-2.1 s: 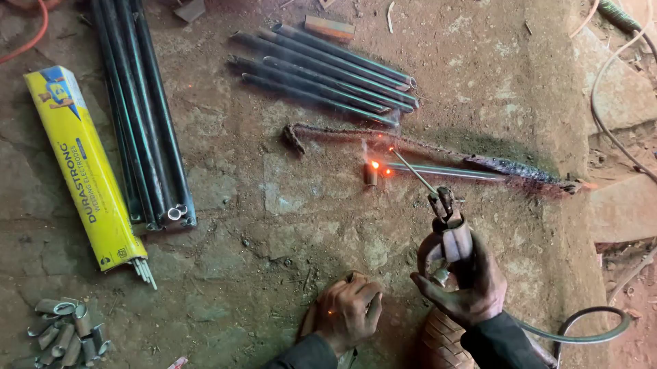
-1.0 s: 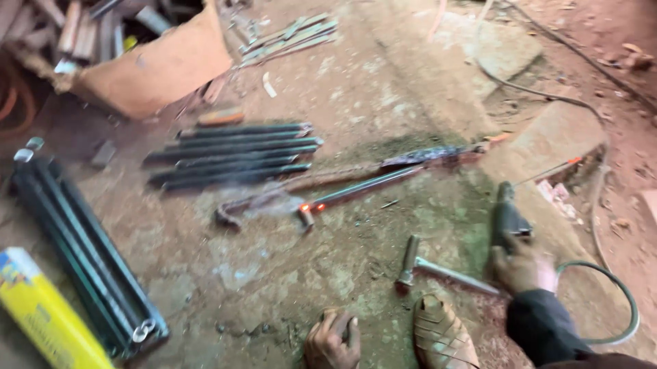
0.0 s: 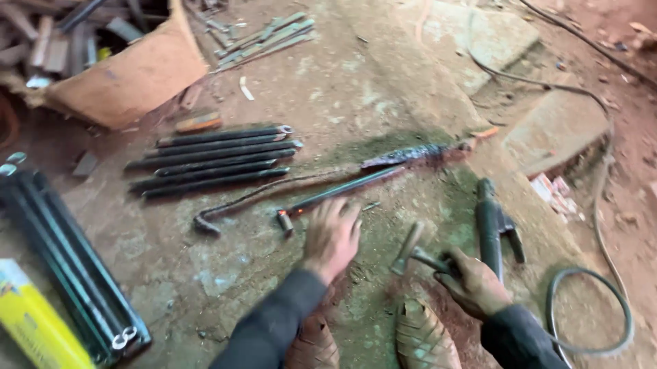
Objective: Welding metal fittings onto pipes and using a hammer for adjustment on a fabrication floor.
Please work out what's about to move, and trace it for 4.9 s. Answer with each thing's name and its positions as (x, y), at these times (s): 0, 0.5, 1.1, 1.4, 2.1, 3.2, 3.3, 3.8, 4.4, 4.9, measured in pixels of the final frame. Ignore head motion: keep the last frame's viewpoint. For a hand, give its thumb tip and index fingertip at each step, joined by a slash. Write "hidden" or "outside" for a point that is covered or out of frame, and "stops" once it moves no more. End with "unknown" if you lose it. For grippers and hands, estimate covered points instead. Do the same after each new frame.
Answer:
metal hammer: (429, 260) (434, 242) (440, 238) (431, 235) (424, 223) (446, 200) (500, 178) (437, 218) (438, 242) (450, 229)
long dark metal pipe: (346, 189) (348, 191) (337, 161) (269, 220) (294, 256) (296, 269) (298, 274) (286, 239) (295, 232) (296, 225)
short metal tube fitting: (285, 222) (285, 222) (347, 245) (342, 218) (350, 204) stops
left hand: (358, 221)/(357, 204) (351, 189)/(347, 180) (346, 171)/(346, 163) (272, 210)/(274, 209) (289, 267)/(281, 257) (313, 274)/(285, 290) (308, 275)/(285, 281) (303, 258)/(290, 276) (290, 237)/(307, 240) (301, 227)/(293, 219)
right hand: (436, 280)/(442, 263) (448, 261)/(452, 245) (446, 252)/(449, 241) (435, 254)/(442, 237) (440, 251)/(447, 241) (442, 222)/(448, 198) (498, 195)/(487, 183) (442, 237)/(432, 234) (445, 253)/(443, 258) (478, 233)/(487, 225)

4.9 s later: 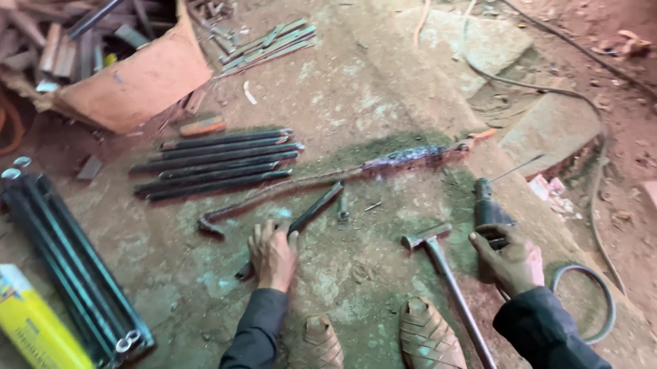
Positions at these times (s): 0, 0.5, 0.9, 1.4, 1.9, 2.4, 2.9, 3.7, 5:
welding electrode holder with rod: (488, 215) (484, 207) (496, 203) (497, 202) (460, 210) (450, 211) (449, 212) (480, 216) (475, 232)
long dark metal pipe: (293, 230) (327, 199) (333, 197) (334, 193) (333, 191) (332, 192) (333, 189) (336, 185) (333, 176)
left hand: (297, 232)/(289, 224) (328, 204)/(325, 193) (330, 205)/(323, 195) (330, 197)/(322, 189) (329, 196)/(322, 187) (331, 198)/(322, 190) (331, 195)/(322, 187) (333, 191)/(324, 182) (282, 270)/(278, 270)
right hand: (473, 238)/(482, 230) (476, 239)/(494, 224) (480, 237)/(509, 221) (497, 203)/(472, 216) (469, 211)/(437, 222) (460, 213)/(433, 221) (460, 211)/(430, 217) (502, 217)/(465, 222) (496, 220)/(484, 216)

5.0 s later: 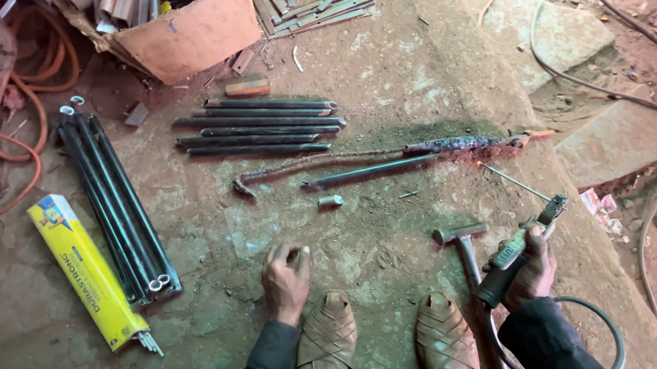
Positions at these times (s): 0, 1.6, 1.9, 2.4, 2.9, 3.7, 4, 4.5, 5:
welding electrode holder with rod: (521, 244) (537, 227) (518, 215) (522, 241) (516, 226) (501, 222) (504, 228) (497, 227) (493, 222)
short metal tube fitting: hidden hidden (223, 269) (299, 201) (295, 196) (296, 194) (297, 188) stops
right hand: (535, 233)/(521, 227) (577, 257)/(562, 248) (536, 211)/(524, 204) (533, 228)/(523, 216) (527, 218)/(517, 207) (497, 223)/(494, 217) (506, 230)/(500, 220) (499, 231)/(494, 213) (486, 238)/(486, 206)

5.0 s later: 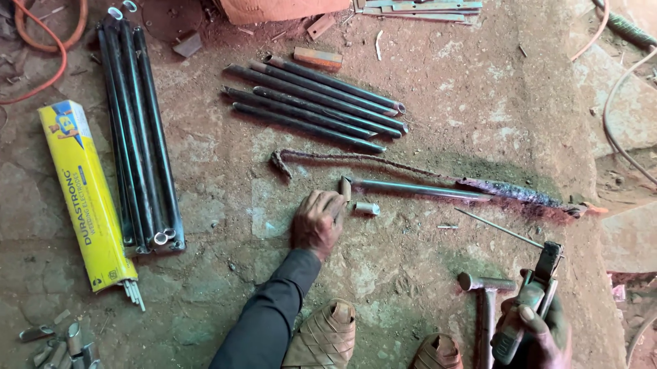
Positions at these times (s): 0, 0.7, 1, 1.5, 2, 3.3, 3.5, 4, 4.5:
welding electrode holder with rod: (534, 297) (465, 263) (438, 253) (410, 235) (404, 237) (402, 229) (406, 229) (402, 233) (408, 231)
right hand: (524, 313)/(528, 277) (443, 303)/(465, 250) (413, 290)/(450, 222) (381, 268)/(411, 199) (378, 271)/(408, 196) (375, 263)/(404, 190) (380, 263)/(406, 194) (378, 266)/(410, 193) (383, 261)/(416, 190)

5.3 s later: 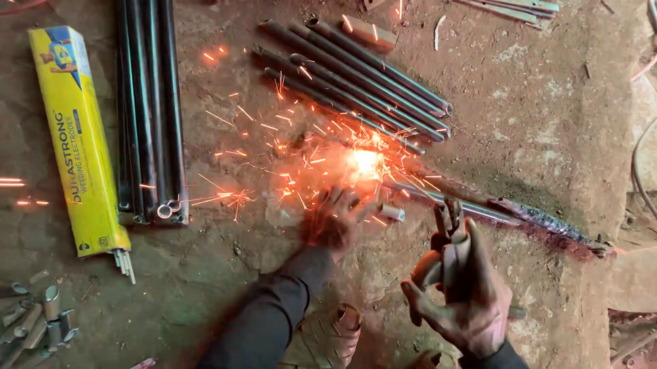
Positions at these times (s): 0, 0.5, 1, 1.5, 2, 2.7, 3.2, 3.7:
welding electrode holder with rod: (454, 256) (442, 255) (445, 259) (439, 256) (436, 253) (456, 247) (439, 250) (420, 257)
right hand: (403, 281)/(456, 211) (404, 285)/(454, 217) (403, 287)/(460, 215) (403, 286)/(462, 218) (400, 285)/(454, 216) (427, 274)/(471, 224) (403, 287)/(443, 222) (397, 290)/(418, 226)

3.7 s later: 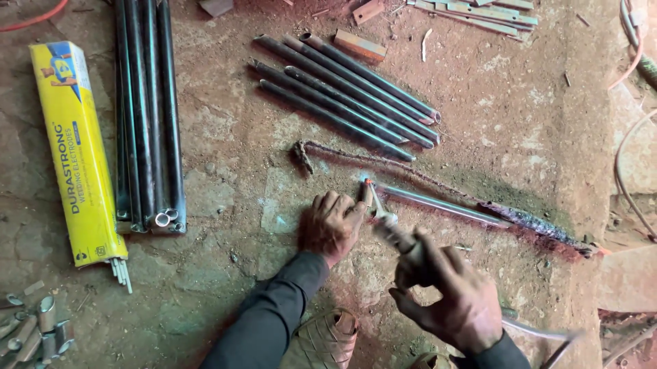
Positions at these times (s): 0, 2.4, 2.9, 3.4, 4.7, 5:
welding electrode holder with rod: (417, 258) (578, 314) (579, 310) (580, 319) (418, 268) (419, 264)
right hand: (396, 292)/(414, 228) (532, 299)/(608, 301) (536, 303)/(608, 299) (535, 315)/(580, 304) (391, 300)/(438, 235) (390, 299)/(441, 229)

